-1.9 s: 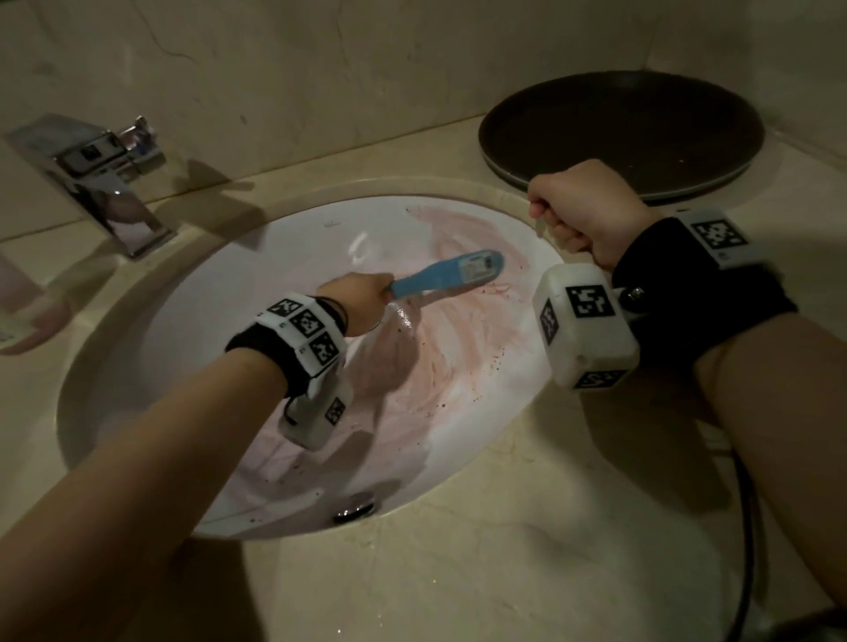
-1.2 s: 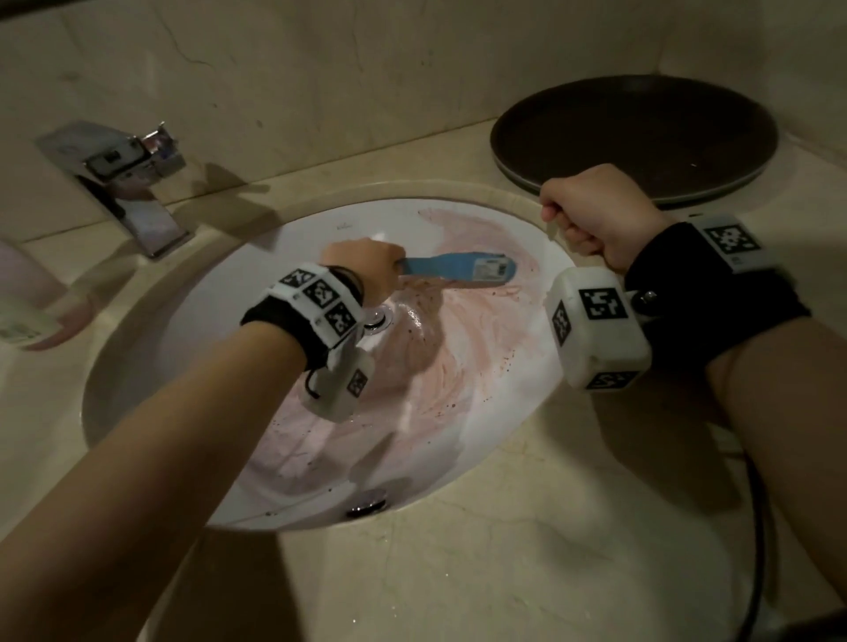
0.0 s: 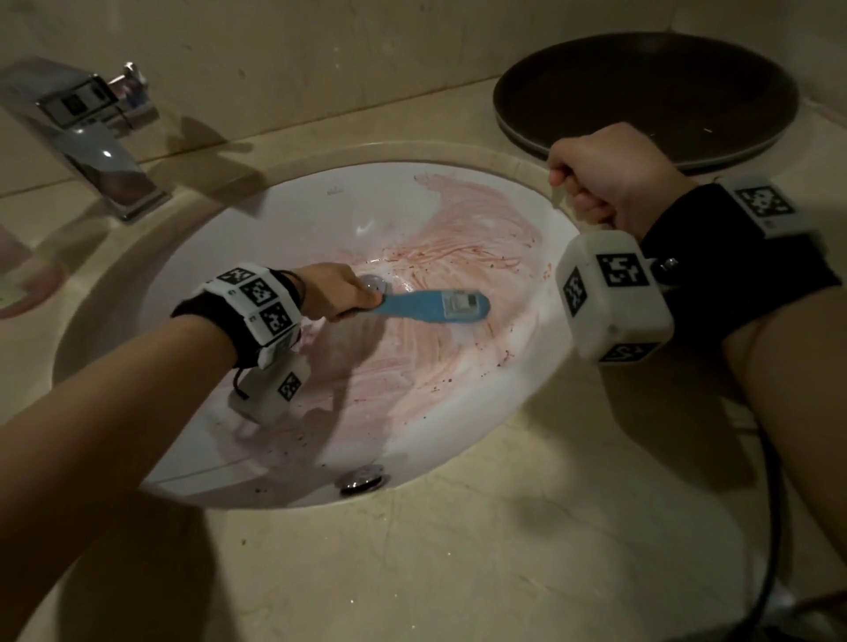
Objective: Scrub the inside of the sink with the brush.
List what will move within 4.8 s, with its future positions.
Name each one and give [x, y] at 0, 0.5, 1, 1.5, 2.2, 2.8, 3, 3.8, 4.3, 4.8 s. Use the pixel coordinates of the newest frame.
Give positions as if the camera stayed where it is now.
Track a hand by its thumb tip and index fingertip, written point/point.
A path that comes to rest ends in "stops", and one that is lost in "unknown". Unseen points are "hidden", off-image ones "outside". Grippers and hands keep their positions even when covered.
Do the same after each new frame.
blue scrub brush: [408, 304] [415, 286] [423, 323] [426, 309] [381, 365] [358, 385] [411, 364] [360, 373] [430, 329] [390, 256]
left hand: [384, 298]/[354, 317] [389, 283]/[358, 310] [399, 317]/[374, 337] [410, 302]/[379, 325] [353, 355]/[319, 367] [331, 372]/[297, 389] [376, 362]/[333, 371] [328, 365]/[296, 373] [406, 325]/[371, 337] [379, 257]/[349, 277]

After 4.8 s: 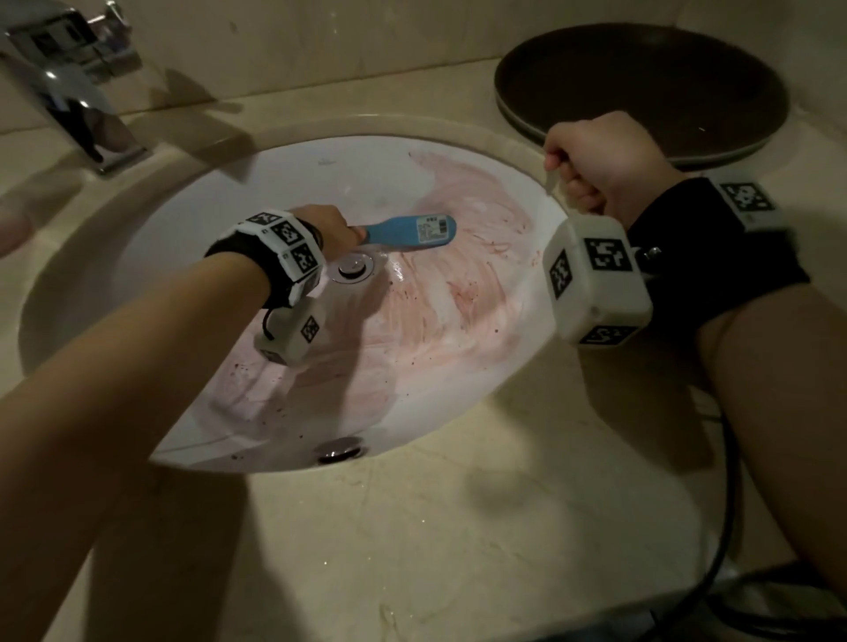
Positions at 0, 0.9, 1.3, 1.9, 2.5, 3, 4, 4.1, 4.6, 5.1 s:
blue scrub brush: [380, 233] [341, 279] [376, 281] [355, 338] [417, 303] [323, 345] [383, 309] [431, 292] [302, 365] [180, 233]
left hand: [369, 233]/[337, 251] [321, 285]/[289, 303] [351, 281]/[320, 299] [325, 334]/[292, 346] [400, 303]/[369, 322] [289, 340]/[260, 346] [360, 304]/[334, 317] [407, 287]/[382, 304] [273, 351]/[235, 357] [165, 226]/[82, 250]
right hand: [546, 149]/[548, 161] [546, 149]/[543, 160] [547, 150]/[544, 161] [546, 148]/[543, 161] [546, 149]/[543, 162] [546, 148]/[546, 160] [546, 148]/[545, 162] [548, 150]/[545, 163] [546, 151]/[540, 162] [436, 102]/[438, 115]

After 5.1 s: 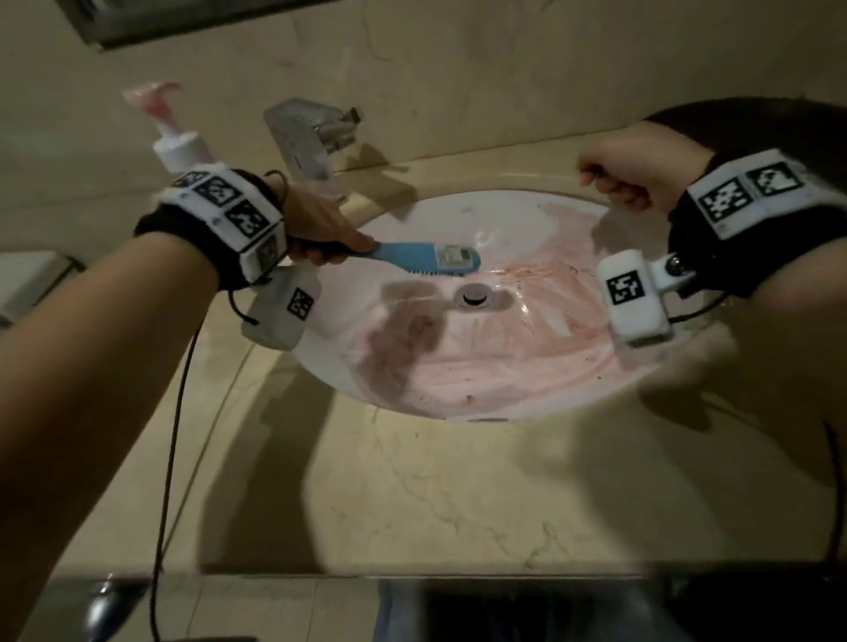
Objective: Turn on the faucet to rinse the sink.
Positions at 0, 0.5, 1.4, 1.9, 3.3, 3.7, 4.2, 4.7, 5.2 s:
blue scrub brush: [390, 253] [302, 176] [268, 177] [269, 176] [342, 152] [396, 161] [406, 262] [418, 250] [396, 235]
chrome faucet handle: [348, 128] [353, 126] [362, 122] [365, 122] hidden [326, 120] hidden hidden hidden
left hand: [377, 248]/[339, 258] [285, 201]/[279, 247] [290, 236]/[271, 234] [291, 237]/[271, 233] [347, 225]/[352, 215] [309, 248]/[304, 258] [280, 227]/[257, 248] [288, 230]/[267, 245] [288, 233]/[263, 245]
right hand: [581, 167]/[585, 177] [429, 139]/[443, 154] [353, 108]/[359, 124] [359, 104]/[362, 120] [329, 162]/[339, 185] [385, 195]/[391, 216] [416, 259]/[429, 271] [416, 237]/[429, 231] [397, 221]/[406, 221]

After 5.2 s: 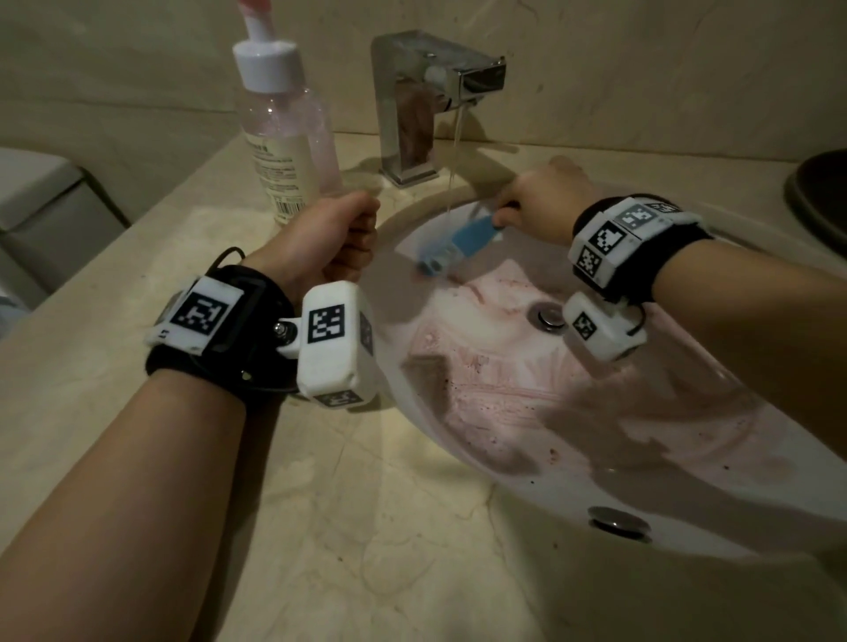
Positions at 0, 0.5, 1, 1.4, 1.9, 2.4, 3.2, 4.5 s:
blue scrub brush: [486, 229] [532, 259] [497, 297] [485, 334] [482, 267] [490, 228] [453, 235] [528, 324]
right hand: [493, 214]/[500, 215] [537, 247]/[553, 247] [502, 294]/[503, 298] [495, 323]/[495, 335] [503, 258]/[494, 260] [511, 228]/[515, 229] [464, 221]/[456, 224] [540, 324]/[529, 325]

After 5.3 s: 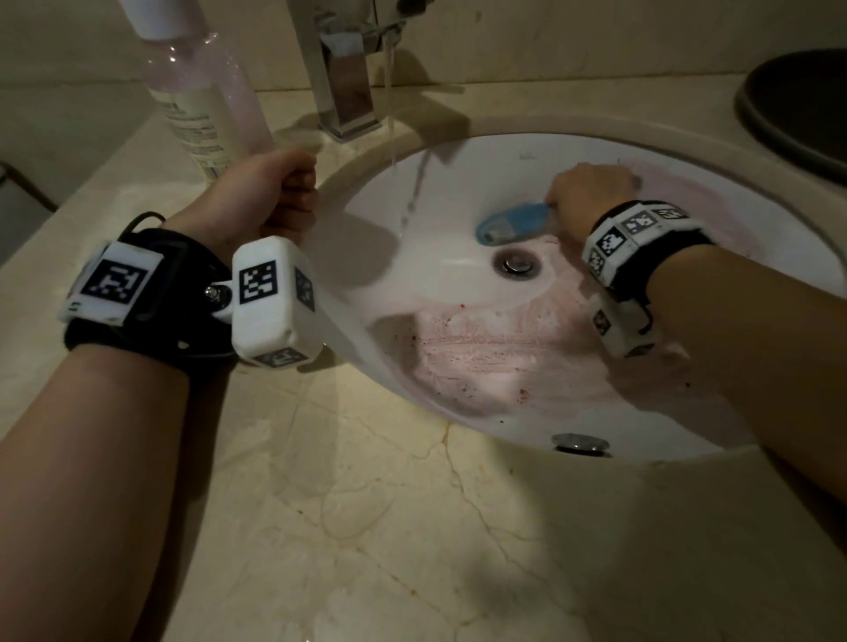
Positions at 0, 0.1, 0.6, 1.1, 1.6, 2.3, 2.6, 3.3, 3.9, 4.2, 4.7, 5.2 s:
blue scrub brush: [543, 217] [572, 223] [500, 215] [451, 278] [482, 272] [493, 329] [503, 305] [484, 314] [520, 337] [535, 334] [553, 302] [565, 295]
left hand: [317, 158]/[289, 173] [318, 158]/[290, 173] [318, 157]/[287, 172] [318, 165]/[294, 188] [321, 165]/[296, 194] [323, 163]/[295, 175] stops
right hand: [562, 209]/[560, 211] [591, 219]/[592, 220] [513, 211]/[517, 206] [457, 271]/[457, 280] [492, 266]/[507, 277] [505, 320]/[497, 323] [512, 293]/[515, 298] [492, 318]/[497, 330] [543, 327]/[537, 351] [566, 324]/[554, 347] [576, 301]/[562, 317] [586, 291]/[562, 299]

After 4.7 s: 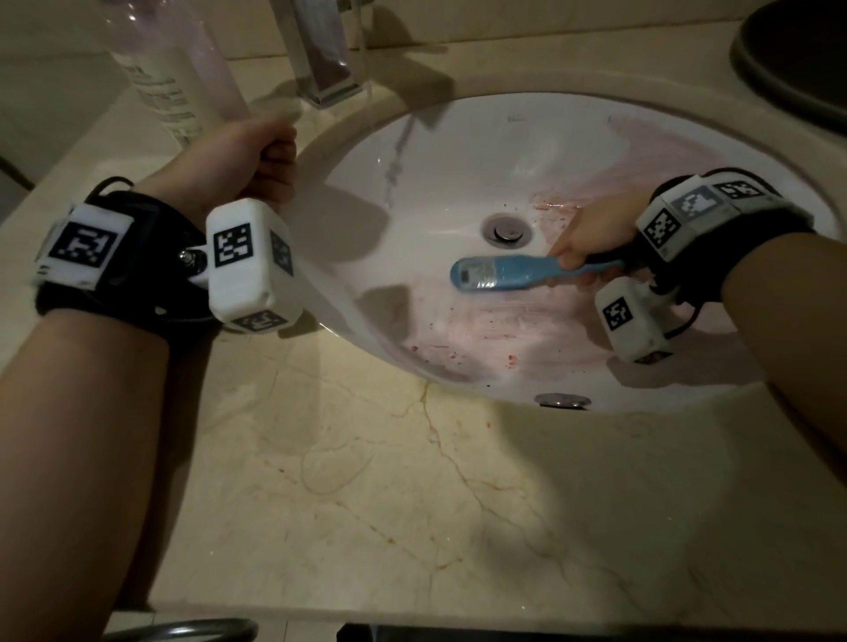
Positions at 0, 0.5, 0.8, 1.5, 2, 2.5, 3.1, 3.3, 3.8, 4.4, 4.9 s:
blue scrub brush: [543, 269] [555, 261] [571, 253] [580, 290] [527, 252] [474, 301] [490, 235] [464, 173] [415, 116] [473, 302] [462, 312]
right hand: [566, 267]/[552, 283] [576, 256]/[552, 265] [585, 255]/[580, 262] [583, 279]/[599, 263] [541, 254]/[533, 254] [499, 295]/[493, 318] [503, 231]/[498, 228] [481, 167]/[473, 178] [448, 92]/[429, 106] [489, 289]/[474, 308] [482, 310]/[488, 318]

